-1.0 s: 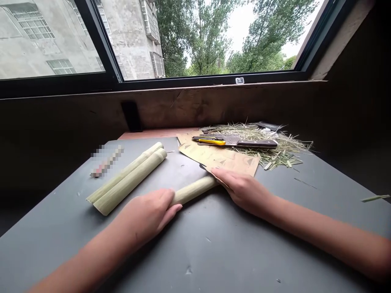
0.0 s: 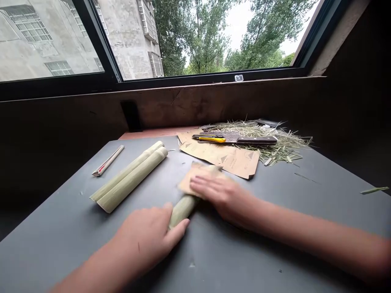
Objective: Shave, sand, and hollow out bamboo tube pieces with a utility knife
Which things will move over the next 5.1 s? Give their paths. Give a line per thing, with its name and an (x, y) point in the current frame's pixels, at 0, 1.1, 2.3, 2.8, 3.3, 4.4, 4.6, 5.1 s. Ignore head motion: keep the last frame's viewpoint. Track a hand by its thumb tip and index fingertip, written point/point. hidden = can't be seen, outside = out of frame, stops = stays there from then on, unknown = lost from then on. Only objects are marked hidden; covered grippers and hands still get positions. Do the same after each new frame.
pale green bamboo tube with a jagged end: (177, 216) (177, 220) (194, 182) (187, 178) (176, 182) (161, 203) (163, 210) (158, 224)
small black sandpaper piece with tan backing: (200, 181) (209, 174) (230, 159) (231, 167) (239, 161) (266, 162) stops
yellow utility knife: (209, 138) (209, 138) (209, 138) (209, 138) (209, 138) (227, 154) (235, 177) (233, 185)
left hand: (183, 220)/(165, 233) (185, 220)/(164, 237) (197, 191)/(186, 189) (195, 185)/(184, 183) (189, 179)/(177, 184) (176, 180)/(181, 190) (184, 184)/(186, 195) (187, 185)/(195, 203)
right hand: (207, 196)/(190, 190) (210, 188)/(194, 182) (223, 160)/(215, 163) (222, 158)/(217, 160) (233, 148)/(231, 148) (228, 173)/(223, 162) (240, 195)/(229, 180) (235, 197)/(236, 189)

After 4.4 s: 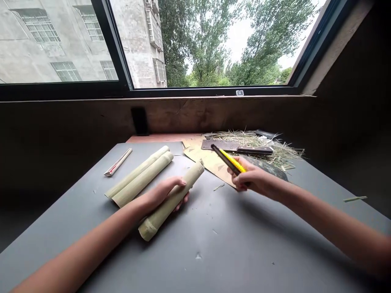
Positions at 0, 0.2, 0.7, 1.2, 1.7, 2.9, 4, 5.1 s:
pale green bamboo tube with a jagged end: (172, 201) (175, 206) (171, 218) (169, 225) (172, 226) (177, 223) (194, 210) (193, 214)
yellow utility knife: (230, 160) (236, 181) (234, 188) (238, 193) (231, 211) (235, 203) (239, 215) (244, 218)
left hand: (185, 181)/(189, 190) (193, 185)/(194, 195) (196, 186)/(201, 202) (200, 185)/(203, 207) (210, 194)/(196, 207) (208, 195)/(199, 213) (218, 214)/(198, 221) (212, 225)/(191, 223)
right hand: (230, 177)/(225, 167) (240, 195)/(231, 183) (236, 198)/(236, 191) (234, 197)/(233, 197) (229, 214)/(229, 220) (237, 200)/(238, 220) (235, 218)/(243, 228) (239, 218)/(252, 238)

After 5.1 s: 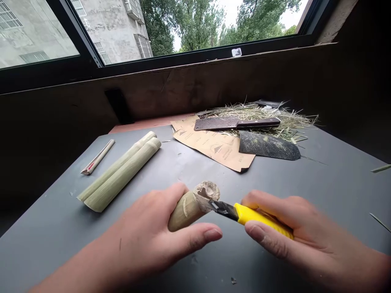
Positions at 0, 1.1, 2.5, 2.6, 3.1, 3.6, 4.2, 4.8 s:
pale green bamboo tube with a jagged end: (178, 216) (177, 221) (177, 217) (178, 216) (182, 211) (179, 207) (180, 207) (167, 237)
yellow utility knife: (248, 216) (248, 226) (242, 225) (242, 223) (233, 212) (245, 202) (228, 194) (232, 215)
left hand: (204, 229)/(178, 227) (215, 222)/(180, 235) (222, 219)/(181, 231) (220, 215)/(182, 231) (211, 205)/(172, 224) (203, 203)/(179, 215) (194, 205)/(180, 212) (204, 219)/(191, 222)
right hand: (241, 221)/(260, 239) (238, 239)/(271, 252) (233, 234)/(261, 251) (233, 233)/(261, 247) (226, 221)/(251, 235) (233, 205)/(260, 227) (227, 188)/(240, 215) (223, 216)/(244, 235)

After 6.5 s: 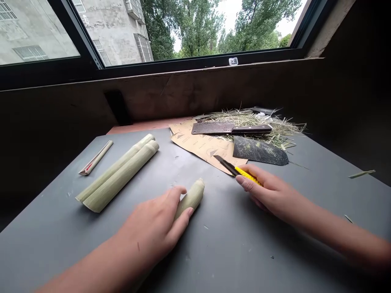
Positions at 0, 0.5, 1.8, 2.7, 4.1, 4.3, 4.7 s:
pale green bamboo tube with a jagged end: (180, 211) (173, 207) (160, 211) (168, 210) (171, 217) (170, 212) (169, 208)
yellow utility knife: (241, 173) (238, 177) (244, 187) stops
cleaver with dark handle: (232, 129) (232, 129) (262, 142) (248, 176) (239, 128) (233, 128) (235, 132)
left hand: (190, 208)/(185, 201) (185, 200)/(170, 211) (161, 223)/(159, 217) (168, 222)/(157, 221) (168, 228)/(161, 226) (168, 222)/(160, 220) (168, 216)/(161, 212)
right hand: (236, 176)/(232, 176) (251, 198)/(236, 170) (261, 138)/(269, 159) (255, 172)/(278, 207) (244, 136)/(256, 141) (236, 134)/(247, 134) (235, 137)/(243, 137)

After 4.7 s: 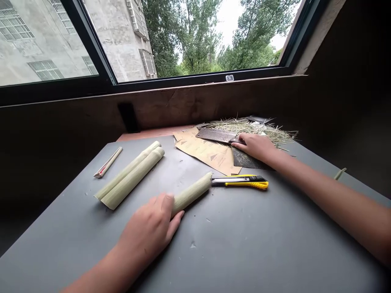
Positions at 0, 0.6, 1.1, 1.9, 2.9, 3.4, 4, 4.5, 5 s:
pale green bamboo tube with a jagged end: (176, 204) (171, 206) (174, 208) (169, 217) (198, 195) (197, 194) (200, 198) (199, 197) (201, 200)
yellow utility knife: (241, 181) (235, 176) (250, 177) (241, 171) (250, 181) (247, 182) (247, 186) (244, 185) hidden
left hand: (176, 211)/(169, 208) (174, 212)/(166, 212) (207, 183)/(208, 182) (210, 174)/(201, 181) (222, 195)/(202, 197) (222, 196)/(199, 197) (219, 202)/(198, 202) (215, 198)/(195, 202) (217, 202)/(198, 205)
right hand: (233, 144)/(240, 143) (239, 182)/(237, 179) (241, 168)/(245, 177) (241, 182)/(239, 172) (262, 192)/(246, 180) (257, 193)/(246, 184) (257, 199)/(246, 190) (255, 197)/(248, 190) unknown

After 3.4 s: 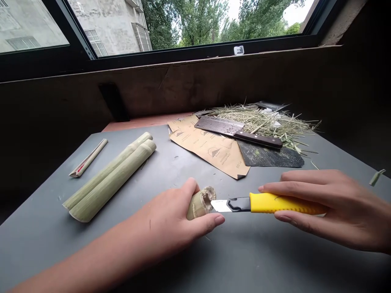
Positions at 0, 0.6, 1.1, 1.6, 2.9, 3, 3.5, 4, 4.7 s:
pale green bamboo tube with a jagged end: (193, 209) (197, 215) (196, 212) (198, 216) (192, 207) (192, 206) (199, 220) (200, 229) (165, 246)
yellow utility knife: (269, 203) (269, 210) (261, 208) hidden (250, 200) (250, 200) (253, 207) (262, 216) (251, 211)
left hand: (227, 216)/(195, 212) (223, 222)/(193, 219) (217, 215)/(190, 219) (220, 220)/(193, 222) (219, 215)/(193, 217) (220, 214)/(196, 216) (228, 236)/(210, 238) (227, 253)/(209, 245) (208, 256)/(193, 232)
right hand: (277, 211)/(260, 195) (277, 219)/(260, 205) (272, 215)/(263, 204) unknown

